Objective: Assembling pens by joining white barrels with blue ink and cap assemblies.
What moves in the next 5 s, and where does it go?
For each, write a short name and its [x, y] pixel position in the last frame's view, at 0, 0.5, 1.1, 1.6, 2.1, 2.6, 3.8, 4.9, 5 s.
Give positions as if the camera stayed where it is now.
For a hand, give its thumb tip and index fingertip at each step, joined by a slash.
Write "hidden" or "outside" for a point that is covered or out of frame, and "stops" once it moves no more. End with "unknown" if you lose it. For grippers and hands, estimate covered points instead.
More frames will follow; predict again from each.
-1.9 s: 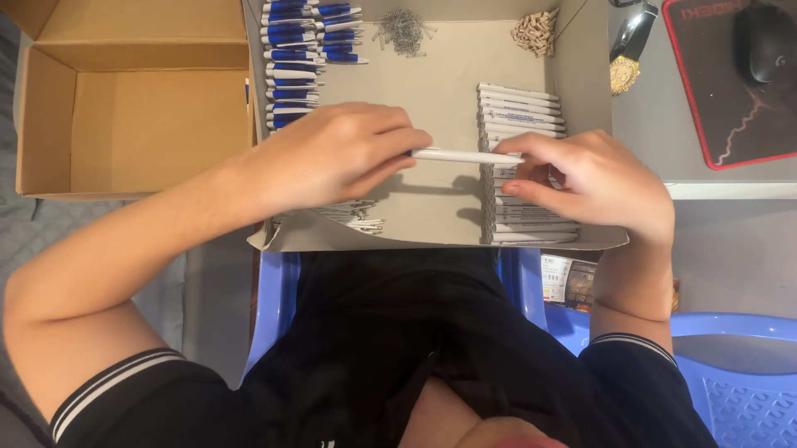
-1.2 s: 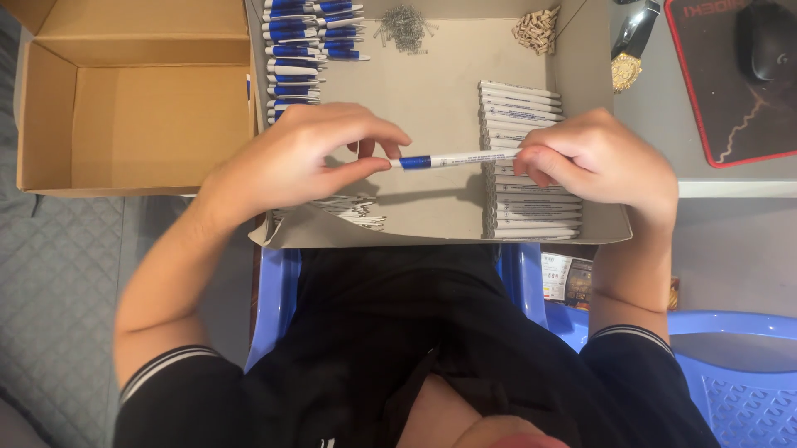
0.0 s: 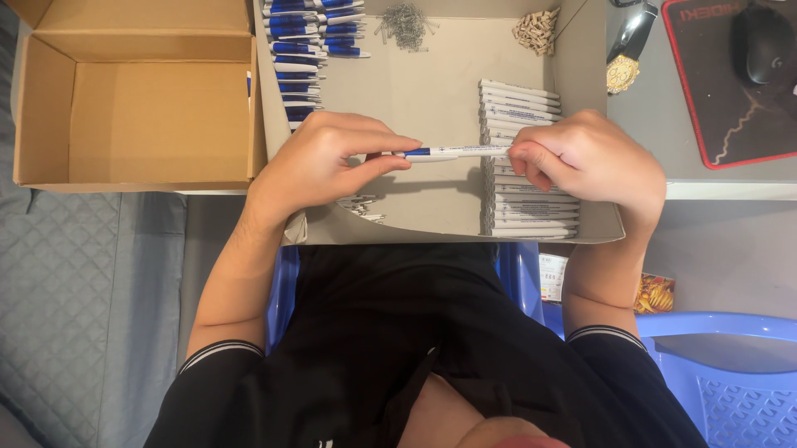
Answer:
left hand: [407, 163]/[420, 149] [403, 155]/[422, 145] [407, 164]/[419, 131] [405, 159]/[419, 149] [404, 158]/[416, 153] [404, 157]/[414, 158] [407, 157]/[392, 186] [408, 164]/[412, 160] [408, 164]/[412, 160]
right hand: [523, 141]/[526, 174] [522, 140]/[537, 176] [525, 133]/[543, 173] [519, 137]/[513, 162] [509, 143]/[510, 155] [507, 149]/[515, 145] [508, 155]/[515, 146] [514, 139]/[512, 156] [511, 142]/[509, 154]

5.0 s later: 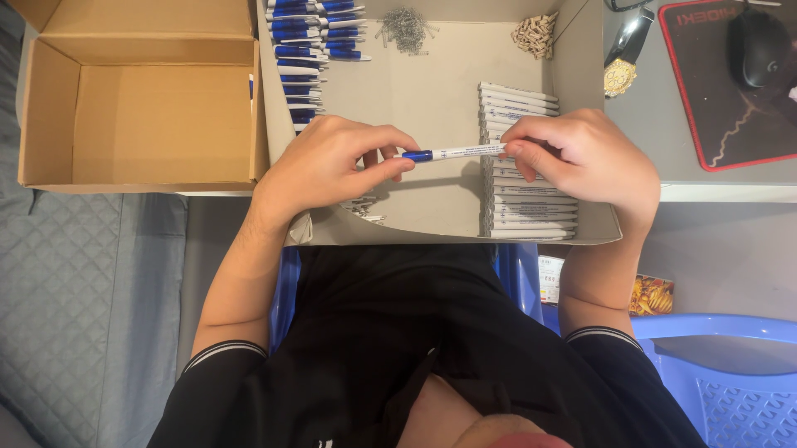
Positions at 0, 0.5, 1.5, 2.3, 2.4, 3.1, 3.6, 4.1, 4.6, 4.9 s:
left hand: [409, 163]/[413, 160] [408, 160]/[412, 164] [412, 161]/[418, 154] [409, 164]/[413, 157] [408, 164]/[413, 158] [406, 155]/[407, 166] [411, 163]/[421, 142] [409, 162]/[405, 144] [410, 162]/[406, 152] [408, 155]/[406, 162]

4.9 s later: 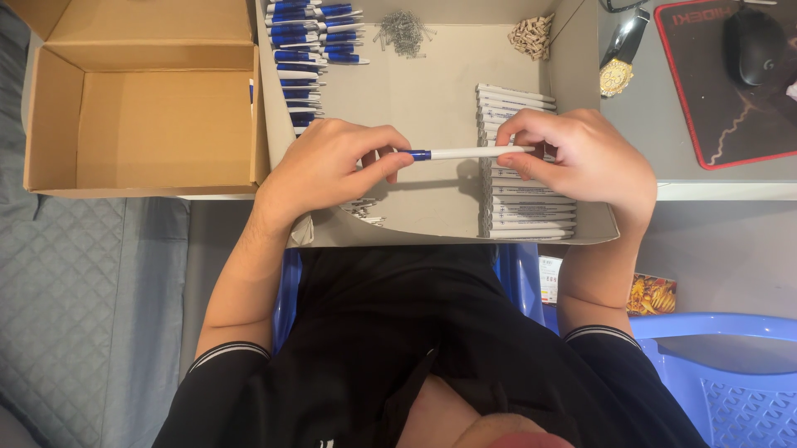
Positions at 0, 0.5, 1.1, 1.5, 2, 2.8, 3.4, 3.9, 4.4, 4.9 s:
white pen barrel: [479, 152] [481, 153] [480, 147] [480, 146] [482, 146] [486, 136] [486, 133] [492, 122] [485, 137] [484, 141]
blue pen cap with white clip: [416, 154] [418, 158] [415, 152] [415, 150] [418, 150] [410, 132] [383, 100] [369, 95] [362, 93] [353, 60]
thin white ink refill: hidden hidden hidden hidden hidden [434, 132] [426, 114] [436, 105] [431, 131] [430, 137]
left hand: [406, 157]/[404, 164] [400, 152]/[390, 187] [406, 164]/[412, 146] [404, 153]/[406, 165] [398, 150]/[392, 181] [394, 132]/[400, 148] [368, 101]/[384, 85] [348, 96]/[359, 84] [344, 84]/[358, 80] [328, 69]/[327, 59]
right hand: [505, 155]/[508, 148] [506, 155]/[509, 145] [516, 139]/[509, 155] [508, 144]/[508, 149] [505, 150]/[511, 143] [514, 141]/[513, 137] [514, 139]/[512, 139] [523, 134]/[519, 139] [515, 143]/[515, 143] [514, 147]/[516, 147]

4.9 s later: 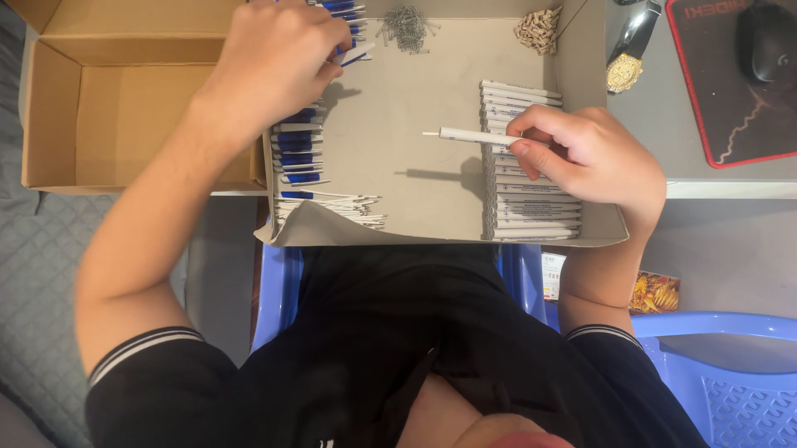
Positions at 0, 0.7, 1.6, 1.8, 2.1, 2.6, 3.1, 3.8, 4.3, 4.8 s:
white pen barrel: [487, 138] [487, 140] [487, 139] [489, 140] [497, 144] [523, 151] [511, 147] [516, 147] stops
thin white ink refill: [432, 134] [432, 136] [432, 135] [432, 136] [431, 138] [431, 141] [431, 144] [388, 146] hidden hidden
left hand: [328, 65]/[326, 54] [311, 50]/[326, 69] [403, 137]/[424, 105] [419, 141]/[418, 139] [389, 136]/[428, 133] [427, 144]/[474, 135] [360, 126]/[369, 139] [290, 121]/[311, 140] [273, 197]/[280, 183] [271, 210]/[294, 183]

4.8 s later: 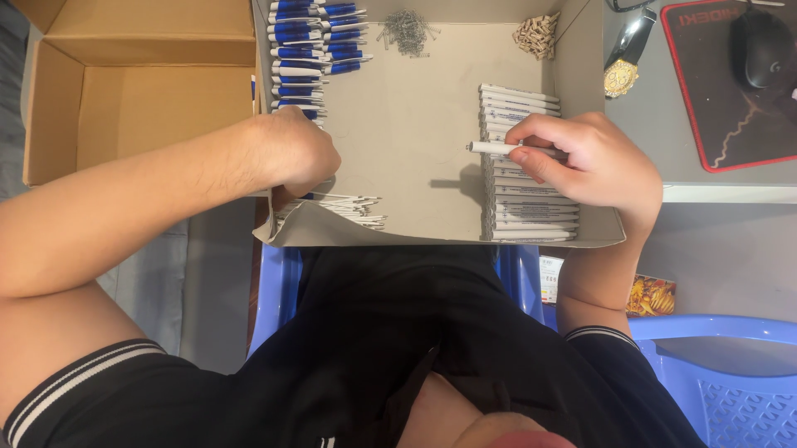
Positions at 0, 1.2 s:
left hand: [273, 210]/[295, 184] [460, 154]/[453, 164]

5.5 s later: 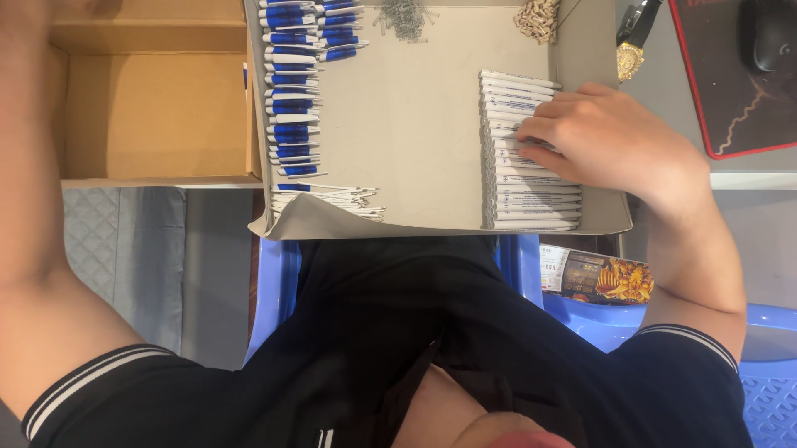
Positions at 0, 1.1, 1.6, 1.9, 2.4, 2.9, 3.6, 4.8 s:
white pen with blue cap: hidden hidden hidden hidden [437, 132] [457, 147] stops
right hand: [523, 150]/[530, 141] [539, 113]/[528, 106] [540, 120]/[528, 116] [538, 119]/[528, 110] [504, 158]/[496, 127] [505, 171]/[506, 160] [509, 145]/[527, 171] [512, 144]/[527, 175]

